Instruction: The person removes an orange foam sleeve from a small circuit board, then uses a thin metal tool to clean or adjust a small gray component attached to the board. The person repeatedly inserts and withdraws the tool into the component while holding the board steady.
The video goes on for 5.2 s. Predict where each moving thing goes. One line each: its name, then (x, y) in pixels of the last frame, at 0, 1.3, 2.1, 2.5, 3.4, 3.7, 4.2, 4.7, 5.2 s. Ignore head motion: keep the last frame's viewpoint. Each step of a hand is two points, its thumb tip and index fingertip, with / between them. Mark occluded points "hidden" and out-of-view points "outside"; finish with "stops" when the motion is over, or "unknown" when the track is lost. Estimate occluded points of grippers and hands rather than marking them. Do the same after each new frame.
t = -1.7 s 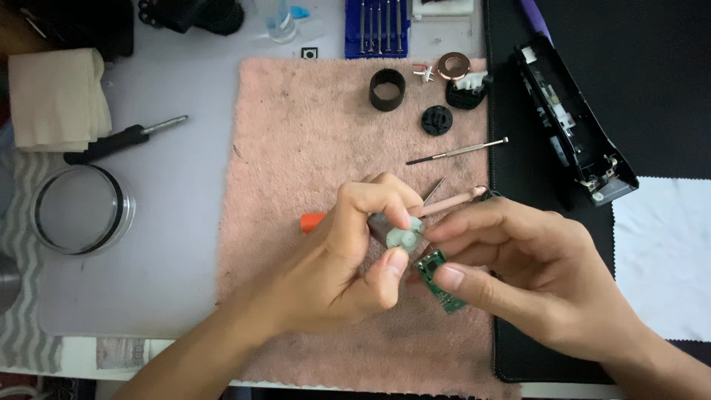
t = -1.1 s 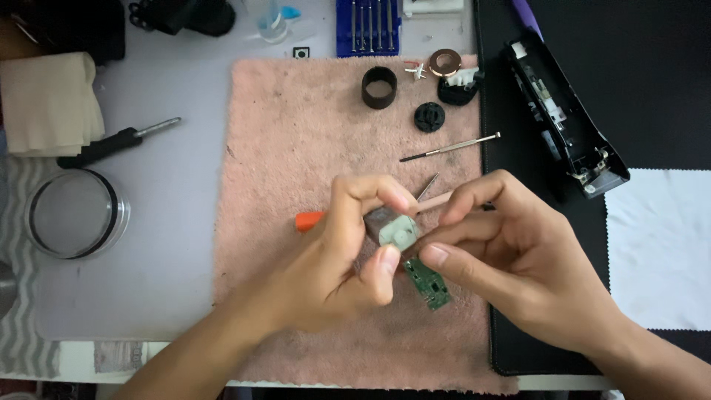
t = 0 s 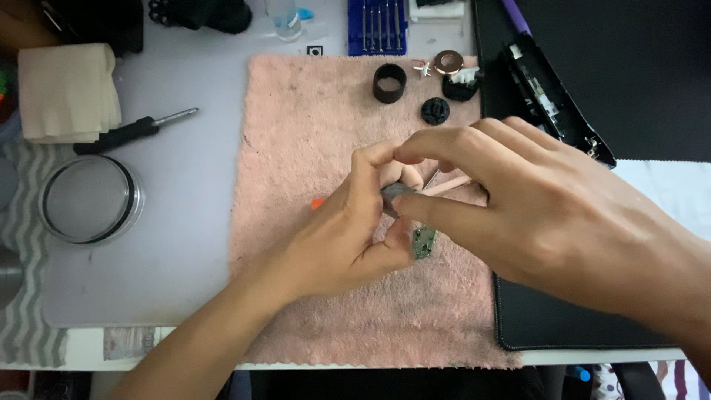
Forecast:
small green circuit board: (422, 241) hidden hidden (418, 231) (417, 229) (415, 228) (417, 230) (412, 235) (414, 223)
left hand: (411, 227)/(410, 159) (414, 236)/(414, 171) (416, 230)/(415, 174) (415, 231)/(416, 165) (404, 232)/(412, 157) (407, 226)/(412, 154) (409, 229)/(421, 153) (398, 229)/(418, 172) (405, 223)/(415, 162)
right hand: (441, 206)/(415, 206) (417, 218)/(427, 213) (417, 219)/(430, 208) (423, 214)/(441, 195) (408, 212)/(415, 210) (415, 205)/(412, 206) (415, 208)/(424, 196) (410, 212)/(415, 206) (425, 213)/(426, 207)

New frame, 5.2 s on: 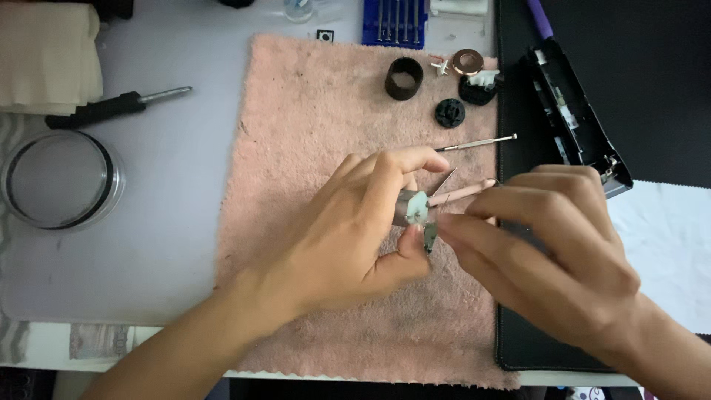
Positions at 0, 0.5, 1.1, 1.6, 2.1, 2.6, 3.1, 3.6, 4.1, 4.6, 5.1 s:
small gray motor with pale end cap: (410, 208) (409, 211) (409, 202) (407, 191) (410, 189) (413, 189) (414, 188) (409, 183) (413, 185) (421, 181) (423, 194)
small green circuit board: (430, 237) (427, 243) (420, 246) (429, 248) (430, 227) (427, 218) (464, 227) (460, 224) (443, 225) (470, 213) (495, 228)
left hand: (419, 236)/(435, 170) (427, 241)/(426, 174) (418, 228)/(444, 150) (419, 223)/(434, 155) (404, 219)/(415, 179) (409, 211)/(421, 181) (404, 197)/(425, 182) (401, 201)/(420, 169) (410, 214)/(421, 171) (438, 215)/(431, 139) (423, 206)/(439, 178)
right hand: (444, 227)/(447, 221) (444, 213)/(429, 212) (431, 217)/(434, 221) (437, 214)/(437, 216) (414, 262)/(491, 175) (407, 235)/(468, 183) (435, 212)/(458, 183) (430, 212)/(463, 181) (423, 227)/(460, 211) (458, 221)/(472, 203) (472, 216)/(475, 198)

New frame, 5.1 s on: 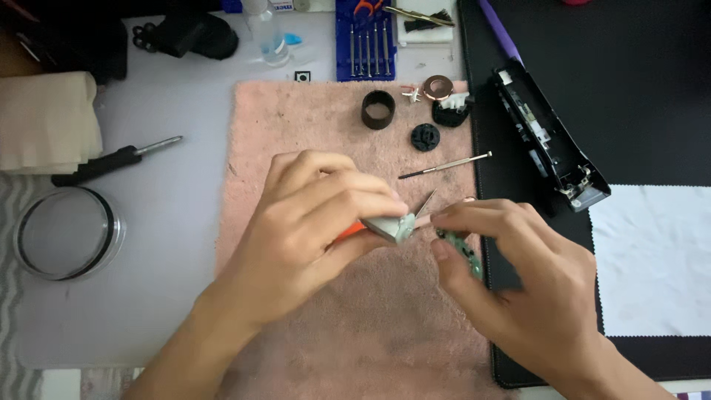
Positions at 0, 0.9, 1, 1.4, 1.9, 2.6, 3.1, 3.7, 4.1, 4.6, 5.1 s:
small gray motor with pale end cap: (389, 226) (337, 199) (337, 193) (335, 187) stops
small green circuit board: (461, 252) (472, 238) (476, 227) (440, 214) (436, 222) (452, 228) (463, 234) (440, 232) (462, 234) (483, 222) (489, 224)
left hand: (391, 237)/(401, 210) (341, 223)/(352, 186) (341, 216)/(352, 179) (400, 264)/(402, 221) (400, 231)/(393, 222) (402, 228)/(406, 223) (388, 233)/(385, 239) (385, 217)/(376, 229) (400, 237)/(397, 240) (397, 227)/(421, 261) (413, 260)/(415, 253)
right hand: (439, 242)/(440, 225) (454, 247)/(459, 215) (452, 237)/(471, 202) (420, 242)/(449, 218) (423, 247)/(442, 220) (424, 229)/(425, 213) (429, 224)/(423, 223) (417, 238)/(406, 217) (418, 238)/(417, 232) (440, 227)/(425, 232) (433, 249)/(430, 240)

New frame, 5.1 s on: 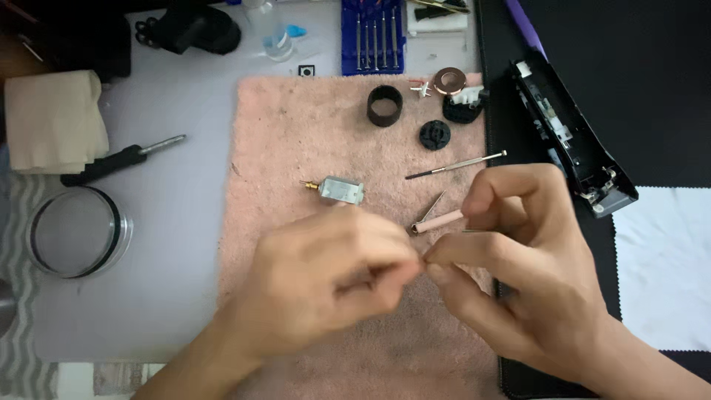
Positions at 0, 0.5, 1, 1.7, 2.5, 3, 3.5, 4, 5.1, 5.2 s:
small green circuit board: (499, 238) (505, 240) (488, 232) (497, 247) (497, 224) (497, 242) (473, 246) (499, 235) hidden hidden
left hand: (412, 280)/(416, 270) (400, 257)/(420, 268) (398, 272)/(406, 264) (410, 272)/(425, 287) (406, 253)/(429, 263) (409, 270)/(410, 264) (413, 262)/(408, 252) (418, 265)/(427, 264) (401, 268)/(426, 263) (405, 275)/(424, 285)
right hand: (438, 262)/(435, 253) (449, 245)/(444, 252) (432, 253)/(429, 250) (452, 238)/(435, 253) (445, 229)/(445, 240) (450, 234)/(432, 246) (445, 230)/(448, 233) (439, 241)/(436, 247) (437, 247)/(434, 253) (431, 253)/(431, 257)

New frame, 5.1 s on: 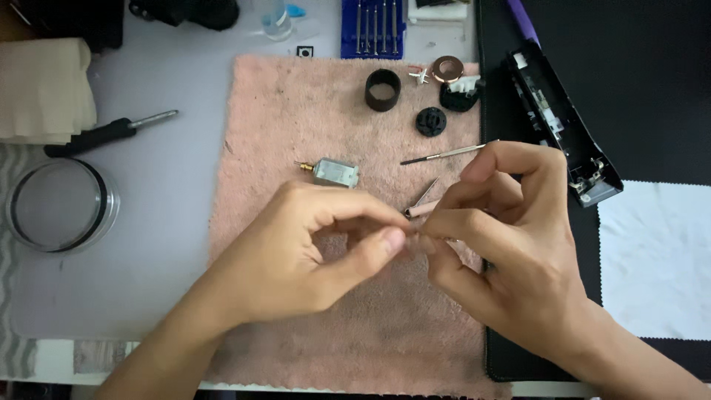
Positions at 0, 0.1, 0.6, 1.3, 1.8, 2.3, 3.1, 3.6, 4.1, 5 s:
small gray motor with pale end cap: (336, 172) (336, 172) (336, 172) (336, 172) (336, 172) (336, 172) (336, 172) (336, 172) (331, 176) (299, 110)
small green circuit board: hidden hidden hidden hidden hidden (456, 236) (431, 233) (417, 231) (391, 217) (405, 227)
left hand: (398, 241)/(421, 239) (401, 249)/(419, 261) (402, 264)/(412, 252) (417, 274)/(418, 200) (394, 229)/(414, 215) (385, 242)/(398, 222) (391, 235)/(409, 213) (373, 197)/(336, 231) (340, 202)/(357, 147) (317, 132)/(291, 49)
right hand: (432, 225)/(430, 230) (426, 232)/(426, 234) (425, 243)/(422, 248) (429, 229)/(435, 232) (429, 230)/(434, 233) (432, 233)/(435, 233) (433, 239)/(428, 233) (385, 261)/(423, 158) (389, 242)/(404, 171) (404, 215)/(399, 184)

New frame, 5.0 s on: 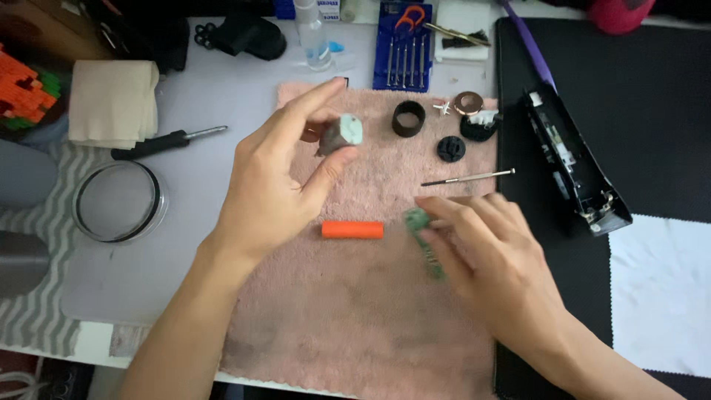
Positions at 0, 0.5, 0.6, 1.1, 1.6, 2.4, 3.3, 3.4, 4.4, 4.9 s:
small gray motor with pale end cap: (341, 133) (345, 132) (350, 137) (407, 202) (410, 216) (412, 243) (406, 245) (403, 242) (400, 211) (401, 209)
small green circuit board: (424, 241) (432, 227) (443, 228) (472, 209) (468, 220) (456, 221) (452, 224) (451, 223) (443, 230) (448, 258)
left hand: (354, 153)/(339, 84) (358, 154)/(348, 108) (361, 158)/(354, 115) (415, 225)/(436, 143) (408, 235)/(399, 121) (401, 244)/(430, 136) (405, 270)/(429, 136) (404, 268)/(427, 135) (408, 233)/(397, 115) (410, 224)/(397, 118)
right hand: (424, 230)/(422, 202) (419, 233)/(429, 195) (431, 234)/(437, 193) (474, 241)/(513, 186) (457, 246)/(489, 191) (456, 239)/(423, 232) (460, 245)/(423, 239) (460, 245)/(420, 238) (442, 249)/(416, 229) (431, 252)/(418, 228)

